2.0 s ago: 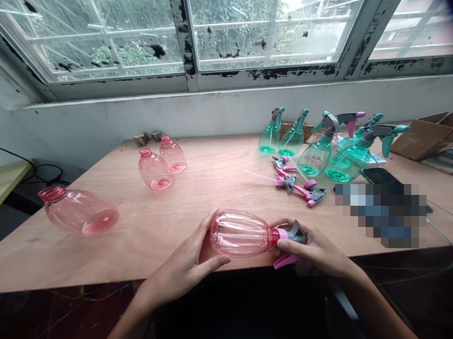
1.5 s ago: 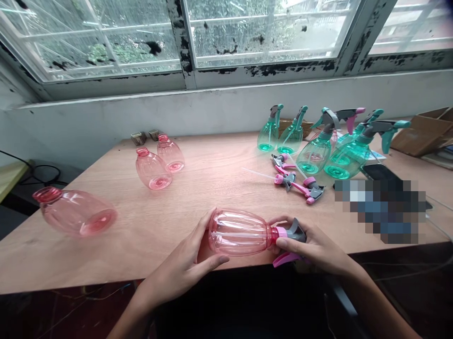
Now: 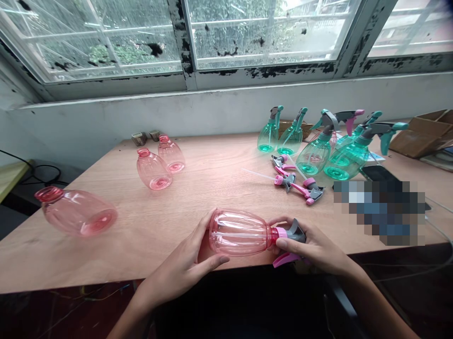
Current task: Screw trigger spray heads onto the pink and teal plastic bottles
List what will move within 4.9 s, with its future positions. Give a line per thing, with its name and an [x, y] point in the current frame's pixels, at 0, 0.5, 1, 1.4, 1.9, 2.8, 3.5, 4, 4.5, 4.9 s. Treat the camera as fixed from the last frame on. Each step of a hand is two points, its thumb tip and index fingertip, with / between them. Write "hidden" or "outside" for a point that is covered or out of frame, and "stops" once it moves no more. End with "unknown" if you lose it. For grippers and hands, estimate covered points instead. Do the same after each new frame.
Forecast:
left hand: [226, 254]/[218, 209] [226, 254]/[218, 209] [225, 254]/[217, 208] [226, 254]/[218, 208] [227, 254]/[218, 208] [226, 253]/[218, 208] [225, 254]/[216, 206] [224, 252]/[211, 205] [228, 261]/[211, 203] [228, 276]/[212, 205]
right hand: [274, 241]/[267, 230] [275, 241]/[267, 230] [274, 241]/[267, 229] [275, 242]/[268, 230] [275, 241]/[267, 229] [274, 242]/[267, 230] [274, 242]/[268, 231] [274, 244]/[275, 240] stops

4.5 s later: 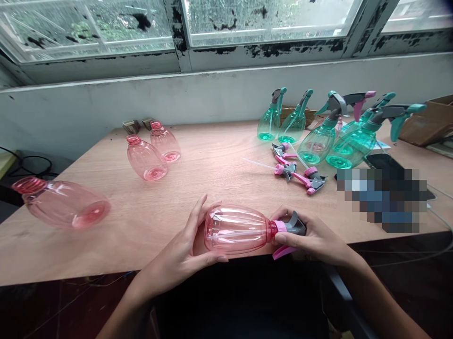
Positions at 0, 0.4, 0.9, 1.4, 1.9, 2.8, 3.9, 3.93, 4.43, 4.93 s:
pink plastic bottle: [236, 230] [236, 230] [237, 230] [236, 231] [237, 231] [238, 233] [238, 230] [238, 230] [241, 226] [238, 220]
pink and grey trigger spray head: [291, 229] [291, 230] [291, 228] [290, 228] [290, 228] [291, 228] [291, 226] [291, 226] [291, 218] [291, 211]
left hand: [225, 253]/[206, 194] [224, 269]/[208, 196] [226, 256]/[211, 197] [221, 252]/[213, 200] [229, 264]/[219, 201] [224, 264]/[213, 199] [222, 250]/[218, 206] [222, 250]/[218, 205] [218, 238]/[224, 208] [221, 239]/[215, 200]
right hand: [272, 237]/[274, 233] [272, 238]/[273, 233] [271, 235]/[272, 230] [270, 235]/[270, 230] [271, 234]/[270, 227] [272, 235]/[269, 227] [274, 225]/[263, 219] [274, 223]/[263, 219] [276, 212]/[271, 224] [282, 208]/[273, 211]

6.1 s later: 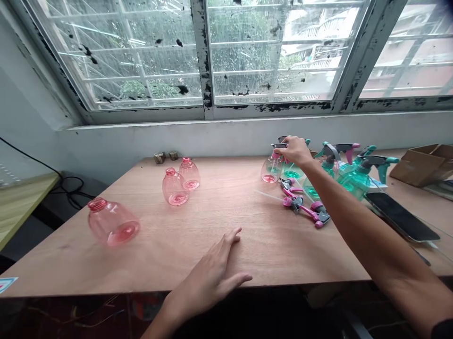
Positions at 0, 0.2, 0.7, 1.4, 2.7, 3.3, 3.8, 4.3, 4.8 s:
pink plastic bottle: [114, 223] [114, 223] [165, 230] [223, 238] [222, 230] [222, 229] [224, 231] [227, 232] [228, 233]
pink and grey trigger spray head: [296, 203] [296, 203] [296, 203] [292, 221] [291, 227] [298, 224] [299, 226] [299, 226] [301, 222]
pink and grey trigger spray head: [320, 215] [320, 215] [320, 215] [320, 215] [320, 215] [320, 215] [332, 209] [328, 209] [332, 210]
left hand: [246, 277]/[242, 230] [241, 268]/[241, 232] unknown
right hand: [274, 151]/[279, 148] [276, 148]/[283, 144] [279, 185]/[286, 190] [287, 224]/[288, 223] [280, 229]/[281, 223] [287, 223]/[291, 215] [313, 211]/[327, 201] [310, 212]/[316, 199] [297, 225]/[292, 215]

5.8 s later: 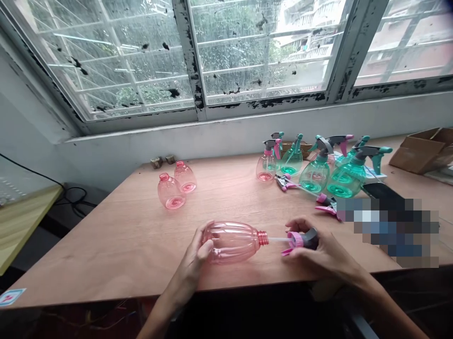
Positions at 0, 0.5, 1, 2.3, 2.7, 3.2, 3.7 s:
pink plastic bottle: [232, 242] [240, 241] [246, 251] stops
pink and grey trigger spray head: [302, 241] [290, 248] stops
left hand: [210, 235]/[214, 220] [222, 251]/[217, 221] [238, 273]/[218, 219] [236, 281]/[219, 223] stops
right hand: [285, 245]/[287, 233] [273, 247]/[275, 246] [274, 245]/[275, 246] [278, 250]/[279, 248] [279, 250]/[278, 245] stops

